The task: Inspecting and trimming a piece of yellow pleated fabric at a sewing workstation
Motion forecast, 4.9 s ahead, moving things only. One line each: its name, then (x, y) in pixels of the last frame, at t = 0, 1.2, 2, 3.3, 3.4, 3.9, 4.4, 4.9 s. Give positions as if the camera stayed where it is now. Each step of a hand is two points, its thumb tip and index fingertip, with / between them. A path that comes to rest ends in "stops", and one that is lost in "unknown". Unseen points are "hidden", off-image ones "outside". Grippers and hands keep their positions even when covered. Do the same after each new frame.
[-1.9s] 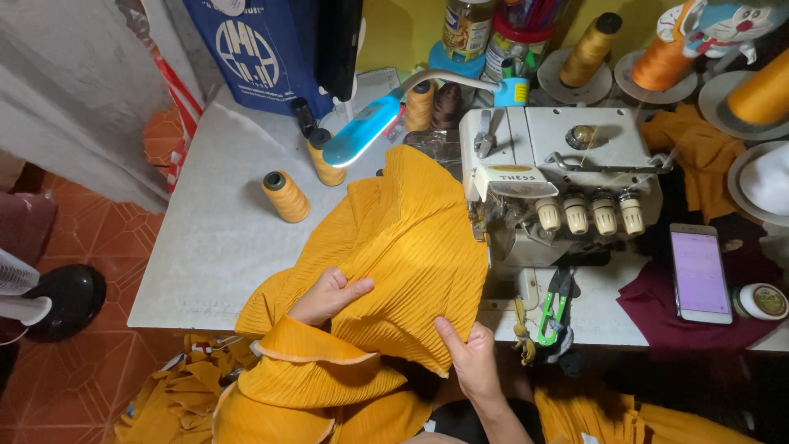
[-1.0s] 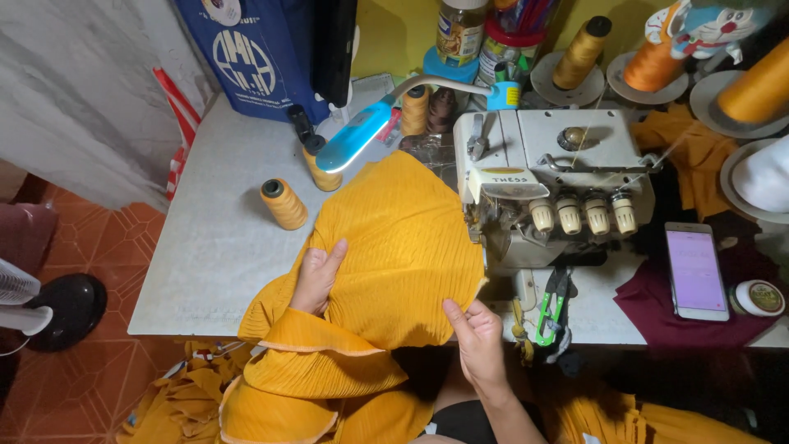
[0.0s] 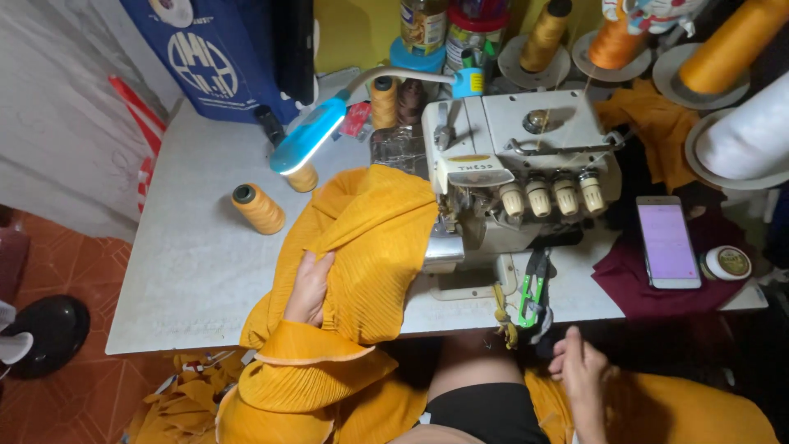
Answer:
yellow pleated fabric piece: (360, 253) (355, 269) (214, 340) hidden hidden hidden hidden hidden
yellow pleated fabric piece: hidden hidden hidden (287, 433) (287, 433) (314, 408) (313, 423) (289, 440)
green thread snips on a gray cord: hidden (628, 372) (500, 281) (583, 284) stops
left hand: (333, 253)/(333, 236) (344, 291)/(376, 288) outside (296, 364)/(295, 357) (301, 380)/(298, 376) (297, 372)/(294, 373) (297, 388)/(295, 383) (213, 378)/(220, 363)
right hand: (566, 326)/(552, 351) (629, 366)/(623, 349) (490, 284)/(495, 265) (350, 403)/(345, 390) (322, 395)/(308, 355) (336, 378)/(352, 359) (322, 386)/(321, 384) (413, 434)/(426, 425)

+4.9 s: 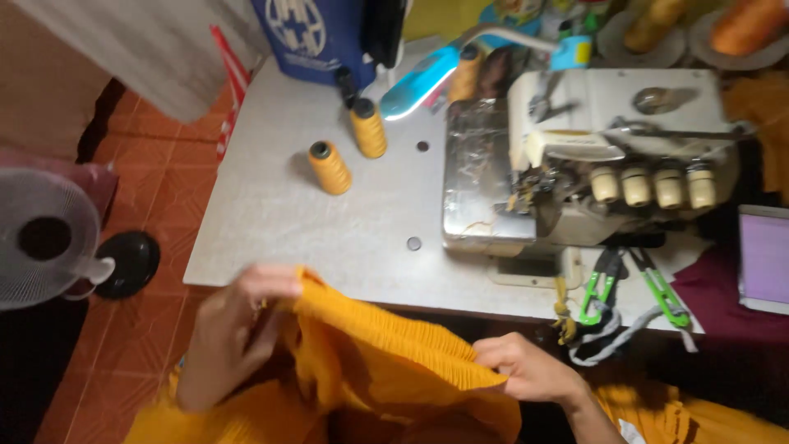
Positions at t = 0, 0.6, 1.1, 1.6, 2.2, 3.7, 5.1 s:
yellow pleated fabric piece: (388, 358) (510, 148) (511, 151) (487, 152) (522, 165) (465, 159) (427, 204)
left hand: (295, 305)/(304, 291) (520, 198)/(518, 174) (510, 190)/(507, 190) (526, 208)/(525, 182) (524, 341)/(521, 311) (513, 237)/(501, 194) (428, 261)/(409, 239)
right hand: (466, 396)/(478, 392) (528, 272)/(523, 289) (517, 278)/(518, 297) (527, 273)/(539, 261) (513, 311)/(512, 291) (505, 315)/(519, 283) (669, 283)/(670, 274)

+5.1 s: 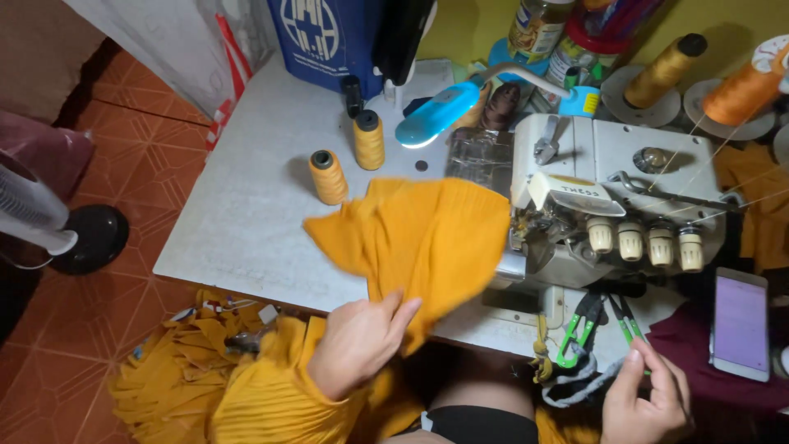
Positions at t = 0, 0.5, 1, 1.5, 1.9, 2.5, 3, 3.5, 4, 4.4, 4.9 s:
yellow pleated fabric piece: (419, 247) (416, 284) (440, 270) (423, 276) (452, 315) (460, 294) (450, 319) (497, 266) (456, 324) (503, 267) (498, 267)
orange-yellow thread cone: (328, 178) (329, 176) (354, 110) stops
left hand: (410, 294)/(394, 267) (341, 195)/(284, 164) (358, 140)/(343, 132) (347, 278)/(331, 281) outside (393, 319)/(382, 343) (488, 304)/(472, 291) (509, 364)/(500, 343) (497, 327)/(482, 298) (511, 353)/(476, 325) (520, 381)/(488, 341)
right hand: (643, 348)/(645, 339) (450, 353)/(447, 343) (446, 330)/(443, 327) (430, 342)/(420, 324) (425, 338)/(413, 333) (409, 394)/(418, 407) (518, 342)/(530, 308) (490, 333)/(523, 320) (496, 395)/(484, 358) (481, 339)/(496, 284) (478, 371)/(458, 345)

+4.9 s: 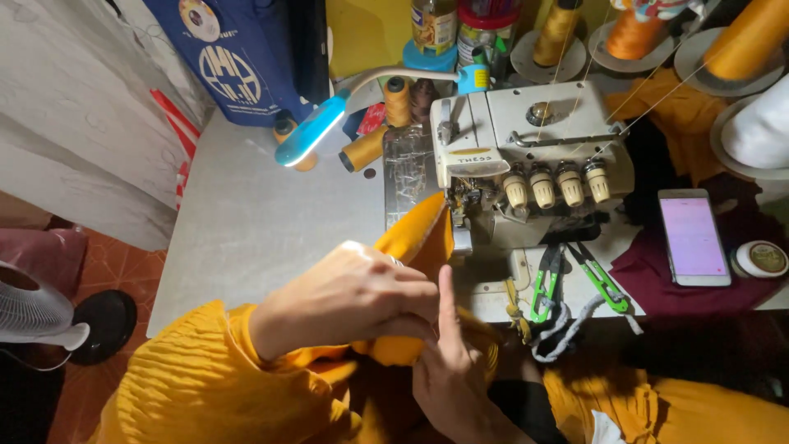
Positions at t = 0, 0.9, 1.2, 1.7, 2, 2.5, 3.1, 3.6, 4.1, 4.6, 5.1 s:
yellow pleated fabric piece: (417, 247) (372, 261) (407, 239) (385, 216) (382, 217) (384, 213) (394, 230) (399, 230) (402, 232) stops
left hand: (437, 337)/(406, 311) (265, 100)/(269, 119) (372, 172)/(378, 147) (446, 241)/(445, 231) (453, 258)/(453, 234) (451, 235)/(449, 207) (449, 349)/(452, 334) (442, 339)/(438, 339) (413, 317)/(420, 321) (464, 361)/(470, 342) (461, 360)/(471, 351)
right hand: (434, 344)/(410, 326) (433, 306)/(450, 321) (451, 271)/(456, 284) (474, 272)/(473, 281) (467, 274)/(471, 272) (460, 276)/(482, 250) (474, 314)/(463, 305) (493, 278)/(460, 277) (466, 311)/(459, 296) (492, 347)/(473, 319) (490, 359)/(474, 324)

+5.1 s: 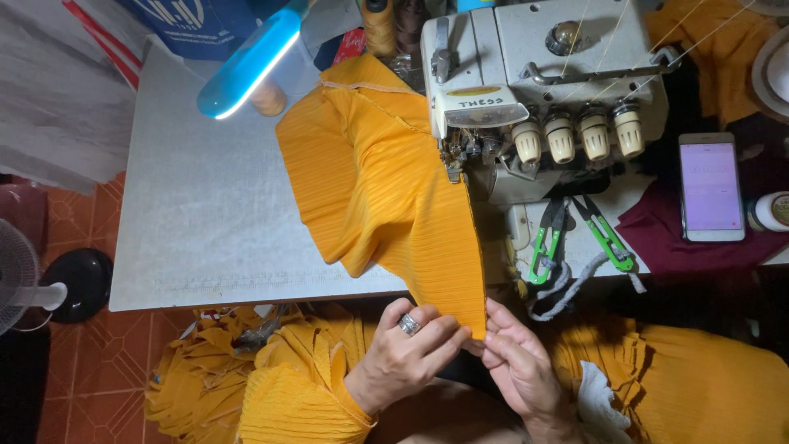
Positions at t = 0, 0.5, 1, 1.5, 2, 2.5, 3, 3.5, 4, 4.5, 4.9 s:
yellow pleated fabric piece: (388, 191) (381, 197) (367, 179) (342, 149) (325, 137) (340, 190) (339, 227) (327, 273) (388, 235) (400, 252) (356, 221)
green thread snips on a gray cord: (604, 236) (604, 236) (604, 236) (604, 236) (604, 236) (599, 224) (516, 292) (291, 326) (599, 253) (612, 251) (612, 251)
left hand: (454, 341)/(465, 330) (469, 371)/(477, 366) (344, 266)/(287, 238) (430, 218)/(425, 186) (430, 173)/(408, 142) (367, 207)/(353, 179) (276, 277)/(268, 285) (250, 328)/(242, 336) (454, 319)/(435, 295) (342, 314)/(345, 327) (252, 153)/(253, 156)
right hand: (484, 333)/(466, 292) (459, 345)/(463, 318) (439, 312)/(438, 288) (442, 248)/(444, 216) (498, 236)/(487, 211) (597, 249)/(616, 223) (506, 293)/(522, 253) (297, 339)/(288, 314) (579, 261)/(601, 242) (456, 260)/(458, 233) (423, 277)/(428, 281)

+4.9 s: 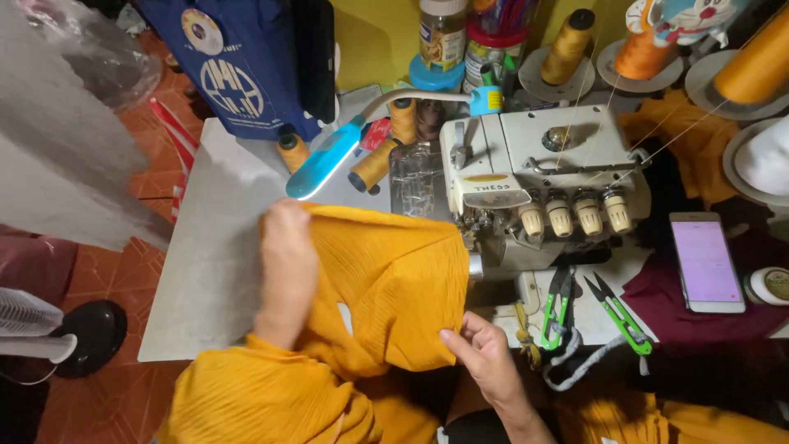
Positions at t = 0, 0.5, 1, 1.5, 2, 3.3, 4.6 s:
yellow pleated fabric piece: (382, 284) (402, 276) (404, 285) (393, 286) (384, 291) (389, 290) (390, 283)
left hand: (301, 224)/(301, 227) (449, 278)/(455, 240) (396, 331)/(384, 294) (329, 331)/(329, 330) (388, 343)/(346, 312) (378, 331)/(389, 320) (365, 323)/(376, 309)
right hand: (441, 338)/(445, 343) (454, 332)/(451, 323) (439, 344)/(430, 335) (434, 353)/(426, 354) (436, 350)/(430, 344) (442, 345)/(440, 332) (439, 343)/(437, 331)

